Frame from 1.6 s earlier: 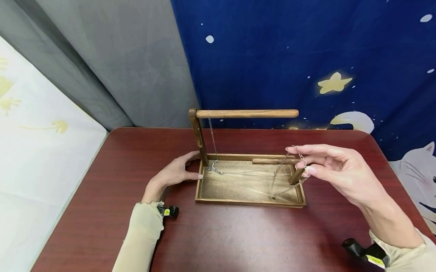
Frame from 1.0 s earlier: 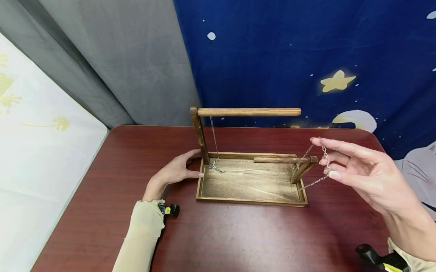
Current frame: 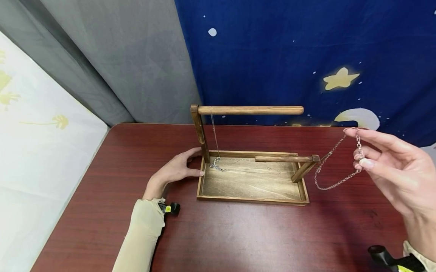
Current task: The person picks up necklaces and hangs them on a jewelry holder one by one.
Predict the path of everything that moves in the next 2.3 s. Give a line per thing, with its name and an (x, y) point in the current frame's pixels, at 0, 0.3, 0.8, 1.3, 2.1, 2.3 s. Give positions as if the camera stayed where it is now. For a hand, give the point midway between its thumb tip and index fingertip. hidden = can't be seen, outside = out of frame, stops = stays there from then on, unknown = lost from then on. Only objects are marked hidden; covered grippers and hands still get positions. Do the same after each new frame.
thick silver link chain necklace: (339, 161) (334, 157) (338, 148) (329, 139) (314, 132) (310, 130)
right hand: (357, 148) (358, 141) (357, 129) (346, 120) (325, 113) (321, 112)

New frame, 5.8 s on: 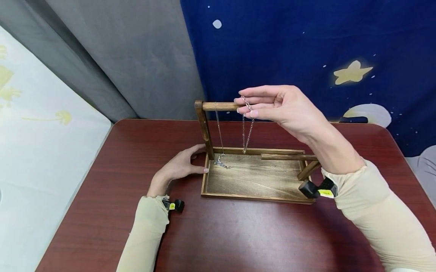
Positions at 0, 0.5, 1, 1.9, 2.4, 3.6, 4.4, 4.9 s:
thick silver link chain necklace: (247, 124) (238, 127) (232, 130) stops
right hand: (241, 102) (233, 107) (228, 111) (232, 122) (245, 122) (271, 130) (278, 142) (280, 150)

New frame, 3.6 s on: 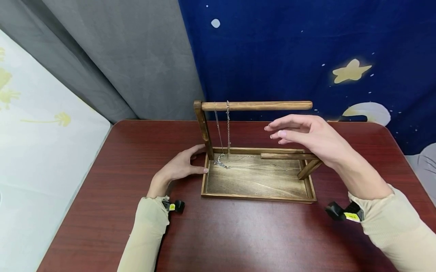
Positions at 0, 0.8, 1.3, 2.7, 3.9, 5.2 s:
right hand: (270, 130) (277, 141) (279, 149) (271, 173) (266, 168) (261, 167)

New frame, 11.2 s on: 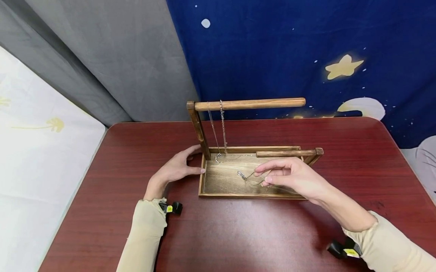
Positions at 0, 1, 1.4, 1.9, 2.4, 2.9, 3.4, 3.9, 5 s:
thin chain necklace with small pendant: (255, 177) (270, 176) (278, 175) (290, 173) (309, 171) (322, 169) (331, 162) (338, 158) (336, 142)
right hand: (257, 176) (269, 172) (280, 167) (296, 166) (317, 162) (335, 161) (342, 153) (351, 147) (350, 131)

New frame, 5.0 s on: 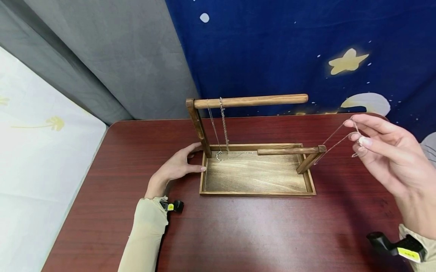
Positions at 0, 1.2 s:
thin chain necklace with small pendant: (340, 139) (326, 120)
right hand: (354, 128) (343, 106)

